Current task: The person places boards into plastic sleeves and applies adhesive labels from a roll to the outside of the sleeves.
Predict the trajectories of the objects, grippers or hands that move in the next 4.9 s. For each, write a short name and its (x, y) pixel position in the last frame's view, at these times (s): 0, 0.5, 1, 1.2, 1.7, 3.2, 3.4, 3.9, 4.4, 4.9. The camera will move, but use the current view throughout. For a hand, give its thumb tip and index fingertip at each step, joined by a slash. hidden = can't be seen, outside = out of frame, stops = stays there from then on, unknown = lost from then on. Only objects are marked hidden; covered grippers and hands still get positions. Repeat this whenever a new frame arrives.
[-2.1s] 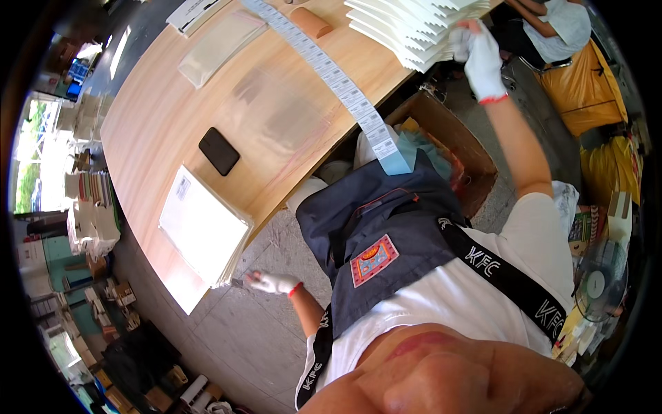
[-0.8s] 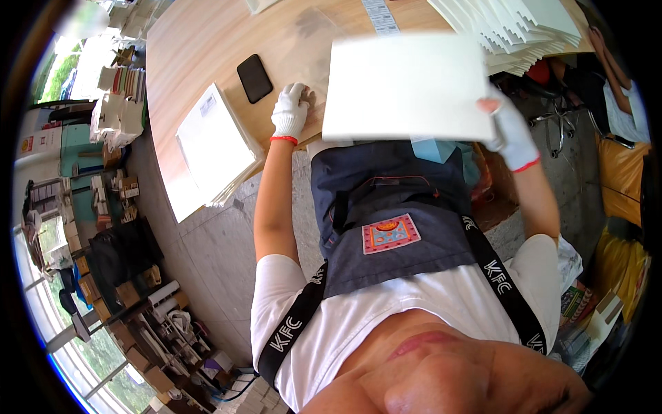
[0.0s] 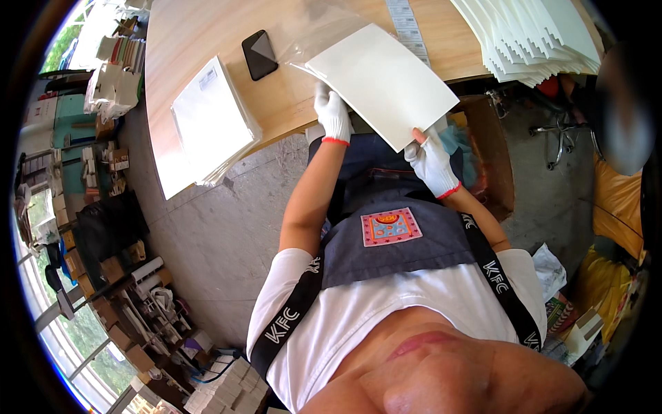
white board: (383, 85) (367, 83) (345, 67) (346, 67) (342, 77) (340, 79) (340, 79) (333, 79) (203, 118) (215, 119)
white board: hidden hidden hidden hidden hidden (552, 11) (552, 11) (552, 11) (552, 11) (556, 25)
clear plastic sleeve: (326, 47) (357, 72) (345, 69) (346, 69) (342, 80) (340, 79) (340, 79) (333, 79) (203, 118) (215, 119)
long strip of labels: (408, 31) (408, 31) (408, 31) (408, 31) (408, 31) (408, 54) (410, 40) stops
small barcode label: hidden hidden hidden hidden hidden (427, 112) (365, 62) (329, 38) (196, 65) (207, 77)
left hand: (332, 87)/(326, 75) (366, 139)/(370, 137) (340, 135)/(345, 138) (338, 136)/(343, 139) (324, 141)/(327, 131) (417, 130)/(417, 131) (375, 131)/(380, 133) (320, 133)/(326, 140) (192, 179)/(191, 168) (223, 196)/(213, 194)
right hand: (417, 130)/(413, 123) (393, 127)/(389, 121) (353, 137)/(357, 132) (348, 138)/(351, 131) (485, 137)/(489, 134) (435, 115)/(433, 102) (375, 50)/(372, 50) (385, 60)/(402, 58) (254, 119)/(264, 125) (514, 51)/(500, 51)

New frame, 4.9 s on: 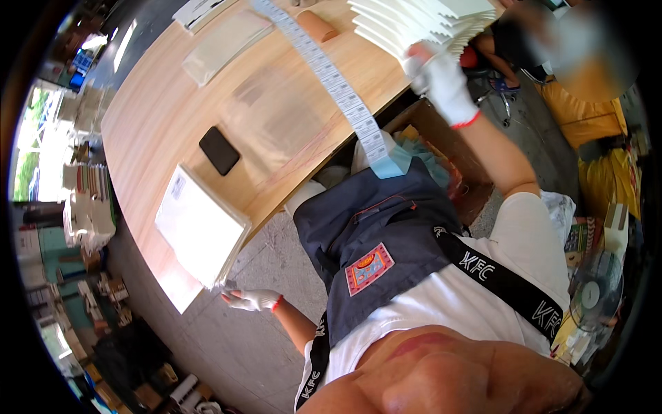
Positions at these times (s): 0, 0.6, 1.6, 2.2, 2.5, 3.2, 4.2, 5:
white board: (440, 1) (449, 15) (334, 134) (299, 130) (293, 135) (299, 139) (293, 151) (293, 151)
clear plastic sleeve: (271, 116) (271, 116) (268, 121) (294, 132) (294, 136) (300, 142) (293, 151) (293, 151)
long strip of labels: (331, 81) (331, 81) (331, 81) (331, 81) (331, 81) (331, 81) (362, 118) (330, 94)
left hand: (231, 293)/(221, 295) (291, 166)/(280, 154) (286, 154)/(267, 145) (327, 184)/(335, 183) (307, 196)/(313, 197) (300, 207)/(298, 205) (331, 190)/(332, 187) (323, 188)/(328, 188)
right hand: (417, 50)/(406, 57) outside (384, 140)/(376, 132) (355, 151)/(342, 150) (333, 175)/(325, 177) (449, 132)/(455, 128) (382, 148)/(373, 133) (287, 105)/(289, 105)

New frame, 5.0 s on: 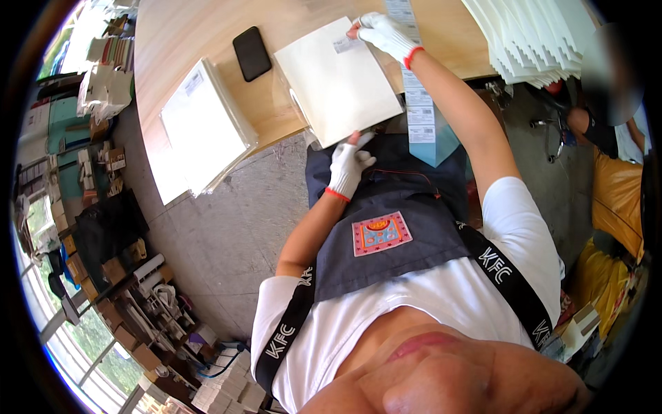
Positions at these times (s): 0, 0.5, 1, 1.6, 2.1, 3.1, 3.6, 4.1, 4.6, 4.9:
white board: (338, 83) (330, 81) (201, 127) stops
white board: hidden (554, 2) (554, 2) (566, 34) (554, 36) (412, 80) (404, 79) (406, 84) (394, 114) (395, 75)
clear plastic sleeve: (338, 83) (330, 81) (201, 127) stops
clear plastic sleeve: hidden hidden (326, 35) (326, 35) (326, 35) (317, 29) (310, 25) (320, 28) (329, 25) (333, 31)
small barcode label: (345, 43) (331, 38) (191, 88) (195, 83) stops
left hand: (355, 132)/(359, 133) (307, 131)/(313, 130) (188, 190)/(180, 181) (305, 151)/(303, 137) (334, 92)/(330, 78) (331, 79)/(321, 70) (321, 80)/(317, 71) (309, 84)/(307, 75) (317, 75)/(316, 65) (306, 84)/(305, 81)
right hand: (352, 33)/(355, 33) (400, 92)/(408, 93) (231, 143)/(252, 140) (589, 76)/(574, 61) (601, 46)/(598, 46) (465, 89)/(454, 81) (461, 80)/(448, 74) (465, 91)/(451, 83) (456, 104)/(441, 95) (445, 95)/(436, 83)

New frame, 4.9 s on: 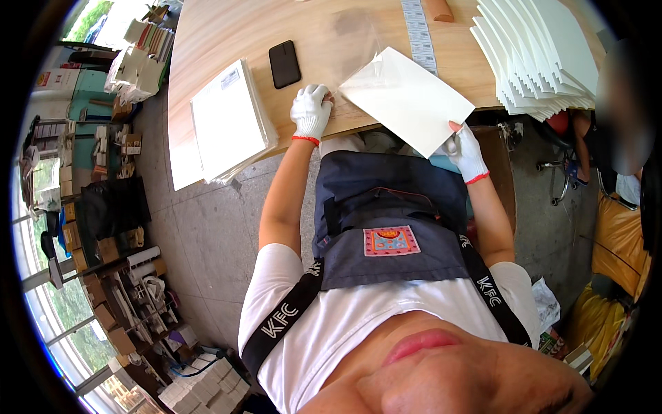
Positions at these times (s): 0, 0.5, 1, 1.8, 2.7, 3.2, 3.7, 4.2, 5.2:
white board: (407, 100) (444, 136) (394, 140) (406, 104) (374, 82) (366, 83) (365, 92) (361, 91) (356, 99)
clear plastic sleeve: (357, 57) (354, 59) (357, 62) (360, 58) (373, 83) (367, 85) (365, 94) (360, 93) (356, 99)
long strip of labels: (420, 39) (420, 39) (420, 39) (420, 39) (420, 39) (420, 39) (420, 39) (420, 39) (439, 94)
left hand: (326, 100)/(326, 97) (338, 99)/(338, 95) (326, 100)/(328, 89) (347, 112)/(346, 90) (364, 145)/(367, 144) (345, 148)/(351, 151) (336, 155)/(337, 156) (341, 154)/(340, 150) (420, 138)/(425, 139)
right hand: (451, 122)/(444, 112) (503, 142)/(488, 128) (449, 134)/(437, 133) (451, 135)/(443, 123) (387, 137)/(379, 128) (359, 149)/(363, 143) (501, 149)/(502, 149) (413, 134)/(405, 123) (437, 150)/(443, 129)

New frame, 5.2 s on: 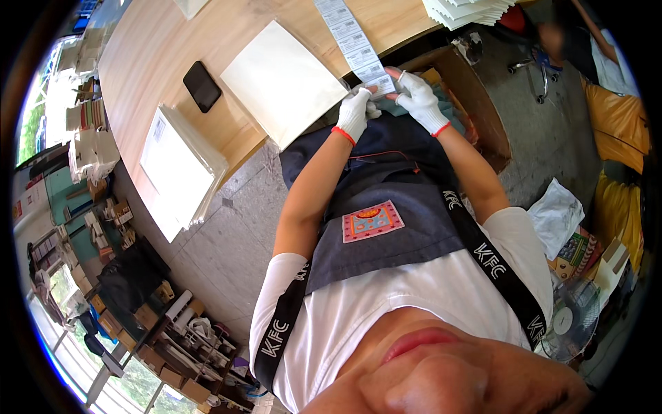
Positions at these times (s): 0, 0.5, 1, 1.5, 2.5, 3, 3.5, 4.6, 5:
white board: (283, 84) (283, 84) (282, 82) (219, 122) (177, 164) stops
white board: hidden hidden outside outside outside outside (345, 76) (315, 81) (277, 70)
clear plastic sleeve: (283, 84) (283, 84) (282, 82) (219, 122) (177, 164) stops
clear plastic sleeve: hidden hidden hidden hidden (257, 53) (257, 53) (256, 41) (295, 67) (278, 71)
long strip of labels: (354, 43) (347, 42) (332, 17) stops
small barcode label: hidden (369, 69) (281, 41) (210, 65) (157, 129) stops
left hand: (367, 91)/(374, 89) (367, 105)/(372, 100) (286, 144)/(290, 143) (217, 193)/(212, 183) (269, 151)/(261, 137) (278, 99)/(269, 88) (253, 90)/(249, 85) (332, 132)/(335, 125) (304, 133)/(313, 132)
right hand: (389, 97)/(386, 73) (368, 65)/(369, 61) (275, 32)/(281, 11) (285, 106)/(287, 109) outside unknown

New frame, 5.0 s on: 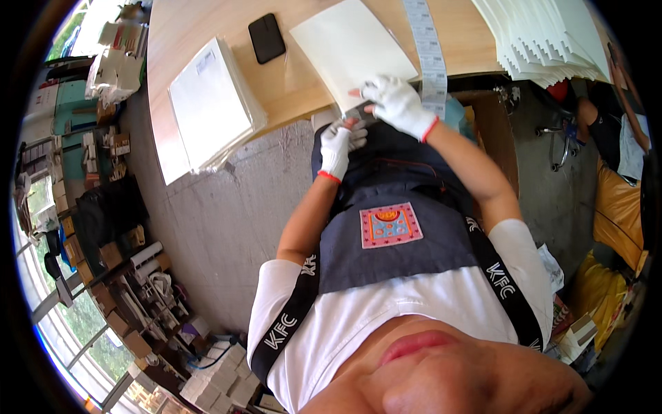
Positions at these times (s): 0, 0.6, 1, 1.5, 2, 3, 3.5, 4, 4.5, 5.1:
white board: (353, 52) (352, 58) (351, 62) (348, 68) (346, 71) (348, 71) (277, 70) (212, 103) stops
white board: hidden hidden hidden hidden hidden (559, 5) (559, 5) (559, 5) (568, 43) (477, 30)
clear plastic sleeve: (353, 54) (351, 61) (351, 65) (349, 69) (346, 71) (348, 71) (277, 70) (212, 103) stops
long strip of labels: (430, 54) (430, 54) (430, 54) (430, 54) (436, 73) (413, 28) stops
small barcode label: hidden hidden hidden hidden hidden (349, 31) (276, 14) (204, 58) stops
left hand: (351, 120)/(358, 123) (333, 126)/(340, 130) (320, 133)/(321, 125) (330, 128)/(329, 125) (365, 128)/(367, 122) (330, 121)/(329, 126) (245, 134)/(251, 125) (198, 176)/(188, 173) (334, 105)/(332, 84) (323, 74)/(326, 64)
right hand: (369, 105)/(356, 93) (351, 136)/(352, 128) (503, 145)/(506, 146) (404, 98)/(407, 92) (441, 104)/(455, 84) (351, 21)/(360, 9) (343, 89)/(336, 90) (313, 71)/(310, 84) (605, 72)/(595, 69) (552, 64)/(540, 52)

